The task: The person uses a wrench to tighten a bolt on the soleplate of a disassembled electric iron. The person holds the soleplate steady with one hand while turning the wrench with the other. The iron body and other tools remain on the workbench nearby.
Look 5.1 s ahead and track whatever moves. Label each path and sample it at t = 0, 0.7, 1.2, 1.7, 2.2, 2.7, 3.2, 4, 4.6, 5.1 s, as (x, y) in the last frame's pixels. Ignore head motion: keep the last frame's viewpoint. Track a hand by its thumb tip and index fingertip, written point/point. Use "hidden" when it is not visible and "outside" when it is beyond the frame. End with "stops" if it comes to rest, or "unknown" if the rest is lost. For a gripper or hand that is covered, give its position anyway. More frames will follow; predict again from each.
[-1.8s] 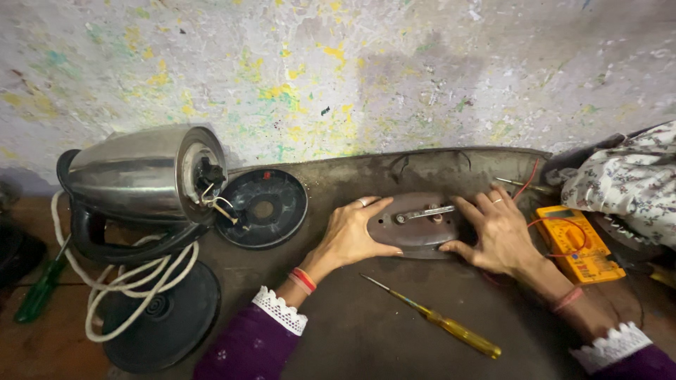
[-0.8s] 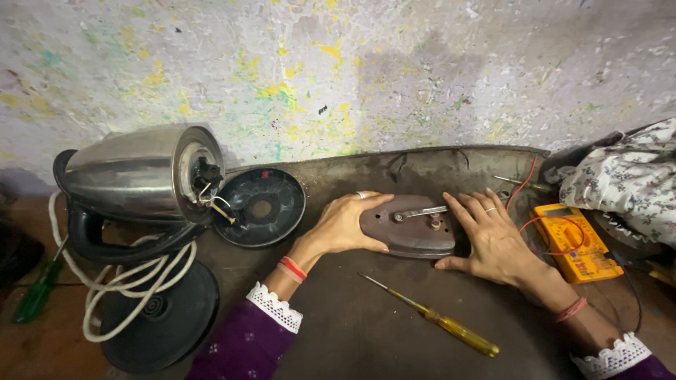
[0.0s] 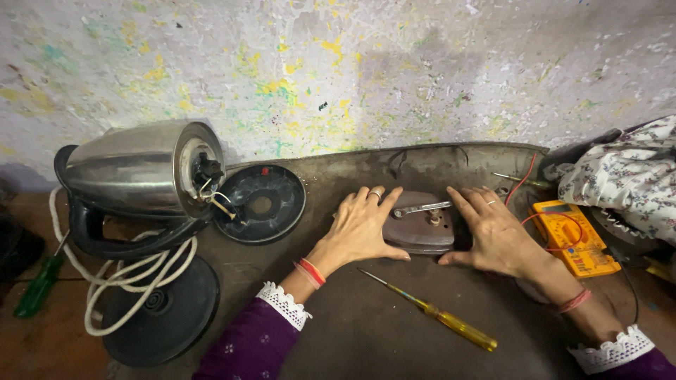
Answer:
silver metal wrench: (434, 206) (436, 208) (438, 216) (437, 207) (436, 207) (435, 205) (436, 207) (438, 211) (437, 222) (439, 216)
right hand: (441, 262)/(455, 186) (441, 261)/(457, 191) (445, 261)/(455, 204) (447, 253)/(449, 194) (450, 212)/(461, 200) (446, 208)/(461, 201) (431, 245)/(461, 201) (434, 255)/(460, 209) (429, 253)/(463, 231) (439, 230)/(460, 215)

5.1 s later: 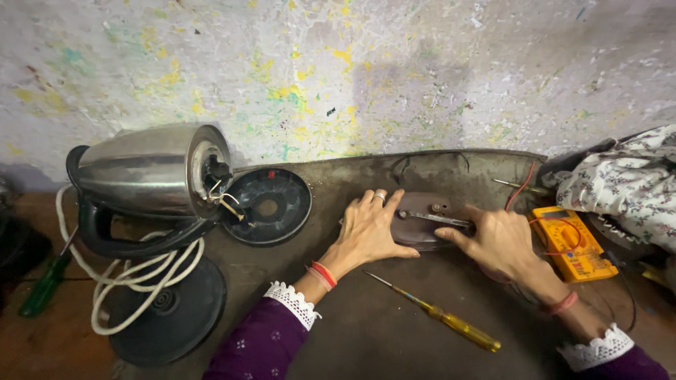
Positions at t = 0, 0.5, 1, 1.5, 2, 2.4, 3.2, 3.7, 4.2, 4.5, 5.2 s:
silver metal wrench: (441, 220) (456, 205) (429, 200) (435, 214) (440, 220) (442, 221) (438, 215) (439, 210) (442, 209) (442, 210) (493, 193)
left hand: (415, 256)/(398, 189) (416, 256)/(397, 189) (414, 257)/(394, 185) (415, 257)/(394, 185) (415, 256)/(395, 189) (415, 256)/(395, 188) (415, 255)/(397, 189) (417, 251)/(397, 187) (420, 248)/(395, 187) (418, 247)/(393, 187) (424, 238)/(414, 228)
right hand: (441, 233)/(462, 218) (466, 203)/(473, 210) (432, 194)/(458, 196) (444, 220)/(467, 211) (454, 228)/(467, 219) (455, 231)/(469, 226) (450, 217)/(462, 222) (449, 218)/(461, 209) (445, 218)/(464, 203) (447, 221)/(464, 210) (497, 185)/(508, 185)

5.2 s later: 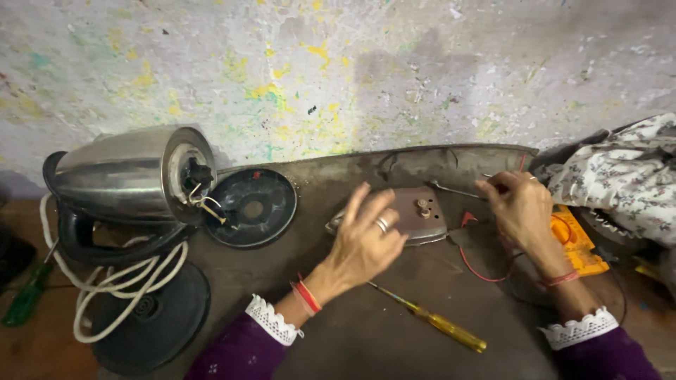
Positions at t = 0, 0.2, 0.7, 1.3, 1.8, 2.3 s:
silver metal wrench: (470, 194) (456, 190) (456, 190) hidden hidden hidden
yellow-handled screwdriver: (428, 316) (428, 316) (434, 293) (456, 194) (467, 189) (456, 222)
left hand: (405, 241)/(394, 231) (435, 298)/(431, 265) (438, 305)/(434, 289) (408, 240)/(410, 232) (409, 241)/(402, 237) (401, 248)/(370, 183)
right hand: (480, 183)/(492, 183) (482, 201)/(464, 180) (450, 209)/(447, 203) (471, 185)/(466, 186) (467, 189)/(461, 190) (471, 206)/(477, 212)

